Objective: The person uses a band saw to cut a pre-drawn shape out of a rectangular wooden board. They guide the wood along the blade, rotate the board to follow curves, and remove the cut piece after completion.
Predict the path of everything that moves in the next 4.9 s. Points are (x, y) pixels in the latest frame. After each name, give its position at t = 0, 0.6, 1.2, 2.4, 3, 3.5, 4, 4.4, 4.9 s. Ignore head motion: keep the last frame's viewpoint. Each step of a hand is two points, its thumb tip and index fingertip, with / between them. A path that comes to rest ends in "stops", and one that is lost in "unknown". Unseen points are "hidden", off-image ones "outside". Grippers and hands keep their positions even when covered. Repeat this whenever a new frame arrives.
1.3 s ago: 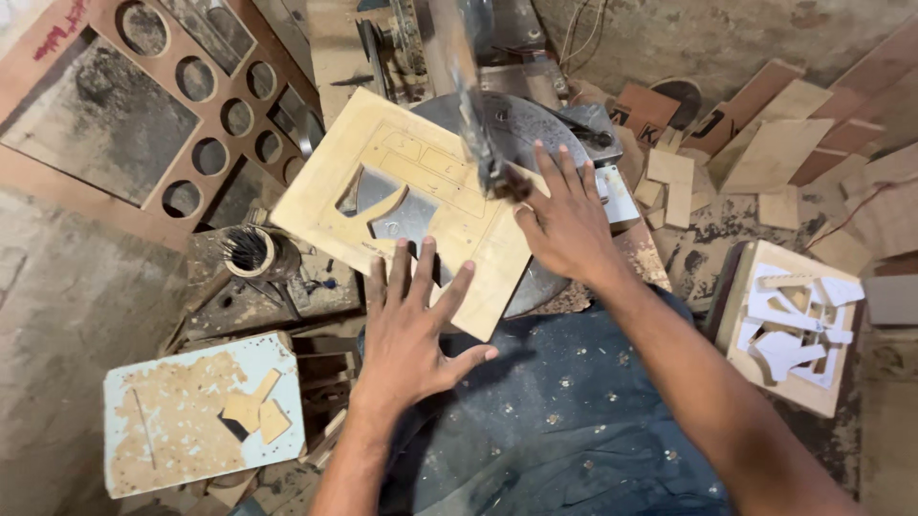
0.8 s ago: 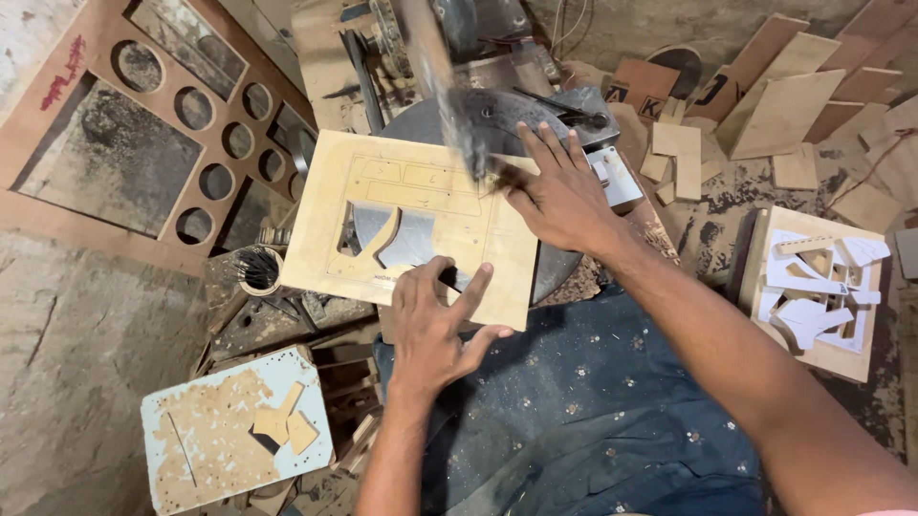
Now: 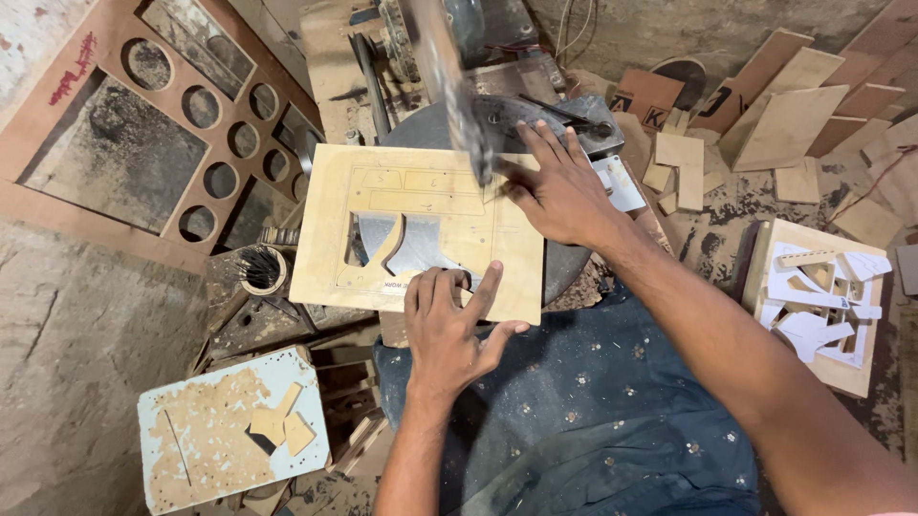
rectangular wooden board with drawn pattern and cutouts: (422, 229) (421, 226) (426, 232) (452, 271) (500, 268) (521, 261) (525, 261) (524, 260) (519, 256)
left hand: (527, 323)/(497, 264) (531, 316)/(496, 258) (452, 204)/(448, 167) (445, 217)/(438, 178) (449, 248)/(435, 208) (462, 256)/(440, 221) (462, 228)/(440, 178) (457, 225)/(440, 175) (463, 222)/(443, 171)
right hand: (513, 190)/(498, 167) (514, 185)/(497, 162) (508, 186)/(502, 171) (532, 238)/(533, 188) (525, 207)/(526, 180) (521, 194)/(514, 176) (521, 194)/(512, 168) (547, 186)/(546, 141) (582, 301)/(612, 239)

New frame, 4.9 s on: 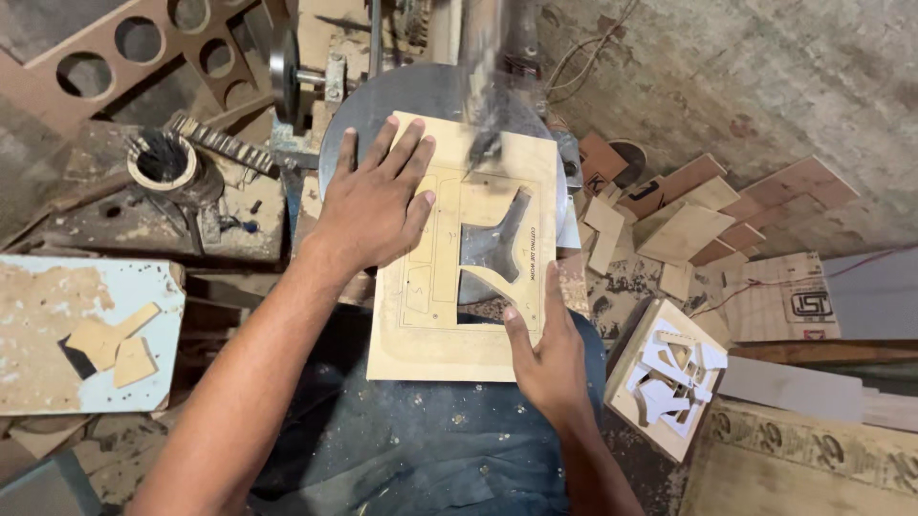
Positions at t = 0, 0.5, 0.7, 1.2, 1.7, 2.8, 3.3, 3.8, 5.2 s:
rectangular wooden board with drawn pattern and cutouts: (468, 248) (469, 245) (469, 246) (468, 243) (466, 239) (468, 228) (467, 221) (468, 217) (469, 201)
left hand: (426, 194)/(424, 136) (425, 189)/(423, 133) (424, 188)/(421, 132) (427, 185)/(424, 129) (424, 181)/(422, 126) (427, 170)/(425, 114) (430, 164)/(426, 109) (430, 160)/(426, 104) (431, 142)/(429, 88)
right hand: (511, 310)/(555, 263) (515, 299)/(556, 256) (516, 297)/(555, 254) (521, 292)/(554, 251) (519, 287)/(553, 248) (519, 277)/(554, 236) (519, 272)/(554, 234) (519, 267)/(554, 228) (512, 253)/(557, 213)

